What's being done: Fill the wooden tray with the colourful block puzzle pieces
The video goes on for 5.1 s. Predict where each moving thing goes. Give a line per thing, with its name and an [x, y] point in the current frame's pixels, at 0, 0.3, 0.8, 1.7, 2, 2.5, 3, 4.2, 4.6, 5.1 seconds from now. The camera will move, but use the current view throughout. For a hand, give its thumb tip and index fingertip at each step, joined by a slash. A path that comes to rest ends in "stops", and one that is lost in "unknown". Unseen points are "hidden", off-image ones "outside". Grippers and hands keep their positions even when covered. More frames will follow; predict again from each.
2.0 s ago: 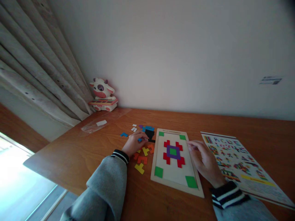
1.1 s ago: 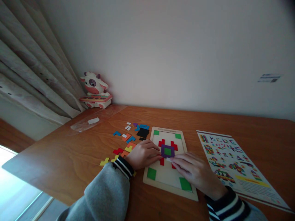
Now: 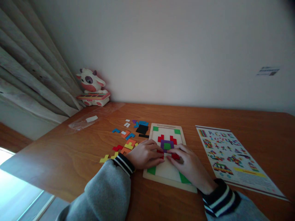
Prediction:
small white block piece: [124, 133] [124, 133] [124, 133] hidden hidden [124, 132] [166, 143] [176, 148] stops
left hand: [164, 161]/[165, 158] [164, 161]/[166, 157] [164, 162]/[166, 158] [128, 134]/[128, 135] [126, 132]/[127, 133] [124, 132]/[124, 133] [164, 143]/[163, 142] [162, 142]/[163, 141] [130, 126]/[132, 125] [132, 128]/[134, 125]
right hand: [169, 155]/[167, 153] [173, 151]/[170, 148] [175, 153]/[169, 148] [176, 150]/[172, 145] [175, 150]/[172, 145] [176, 149]/[174, 144] [176, 149]/[172, 144] [178, 145]/[178, 143] [180, 145]/[178, 144] [181, 144]/[180, 143]

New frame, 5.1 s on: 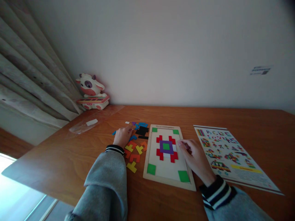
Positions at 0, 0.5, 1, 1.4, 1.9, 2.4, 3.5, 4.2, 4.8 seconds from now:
small white block piece: [130, 128] [131, 129] [135, 129] [135, 130] [134, 130] [134, 131] [135, 130] [135, 130] [163, 138]
left hand: [132, 130]/[133, 127] [131, 129]/[132, 129] [134, 131]/[136, 129] [134, 131]/[136, 129] [134, 131]/[137, 129] [135, 131]/[137, 129] [135, 132]/[137, 132] [135, 132]/[136, 132] [165, 143]/[162, 138]
right hand: [180, 143]/[178, 143] [180, 143]/[179, 143] [179, 143]/[178, 143] [179, 143]/[178, 143] [179, 144]/[178, 143] [179, 144]/[177, 144] [179, 145]/[177, 144] [179, 144]/[177, 143] [171, 151]/[171, 141]

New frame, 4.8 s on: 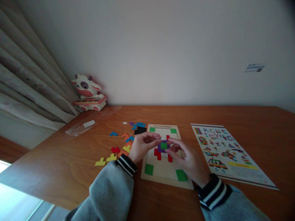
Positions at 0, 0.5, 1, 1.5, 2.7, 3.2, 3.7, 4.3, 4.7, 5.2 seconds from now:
small white block piece: [160, 138] [168, 145] [163, 134] [162, 137] stops
small white block piece: [158, 138] [163, 144] [154, 145] [155, 145] [156, 146] [156, 146] [156, 146] hidden hidden hidden
left hand: [162, 143]/[159, 138] [162, 144]/[162, 142] [152, 146]/[154, 147] [150, 149]/[155, 149] [147, 153]/[158, 149] [155, 155]/[159, 151] [156, 155]/[158, 152] [157, 155]/[160, 143] [157, 155]/[160, 145] [157, 155]/[161, 146]
right hand: [168, 150]/[168, 141] [171, 146]/[170, 144] [165, 133]/[163, 133] [164, 137]/[161, 136] [175, 154]/[171, 144] [175, 161]/[170, 148] [175, 159]/[169, 148] [174, 160]/[170, 142] stops

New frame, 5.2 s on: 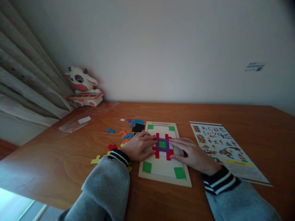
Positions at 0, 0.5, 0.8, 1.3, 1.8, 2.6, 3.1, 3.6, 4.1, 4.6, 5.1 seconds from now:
right hand: [172, 156]/[168, 142] [169, 156]/[167, 143] [164, 154]/[165, 143] [164, 153]/[165, 140] [162, 152]/[160, 139] [163, 153]/[161, 141] [163, 151]/[162, 140] [171, 143]/[168, 139] [176, 141]/[171, 137] [174, 143]/[170, 138] [173, 143]/[170, 138]

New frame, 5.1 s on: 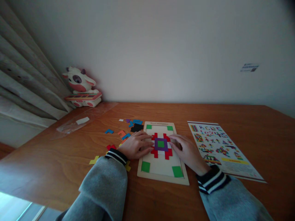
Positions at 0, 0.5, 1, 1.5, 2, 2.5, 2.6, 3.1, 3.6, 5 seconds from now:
left hand: [151, 150]/[155, 145] [152, 151]/[156, 143] [152, 151]/[156, 143] [144, 138]/[146, 133] [131, 137]/[130, 134] [132, 137]/[134, 134] [131, 137]/[134, 134] [129, 133]/[135, 131] [126, 129]/[128, 126] [139, 145]/[139, 138]

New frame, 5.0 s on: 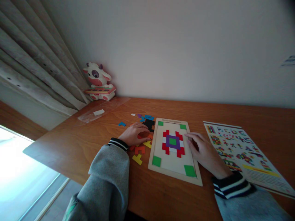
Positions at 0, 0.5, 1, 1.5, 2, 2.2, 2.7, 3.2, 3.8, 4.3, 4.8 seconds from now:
left hand: [150, 140]/[151, 133] [150, 139]/[149, 132] [150, 139]/[149, 133] [149, 138]/[149, 133] [149, 137]/[149, 132] [149, 137]/[149, 133] [149, 137]/[150, 133] [149, 136]/[150, 133] [149, 136]/[150, 133] [148, 133]/[149, 130] [146, 131]/[147, 130]

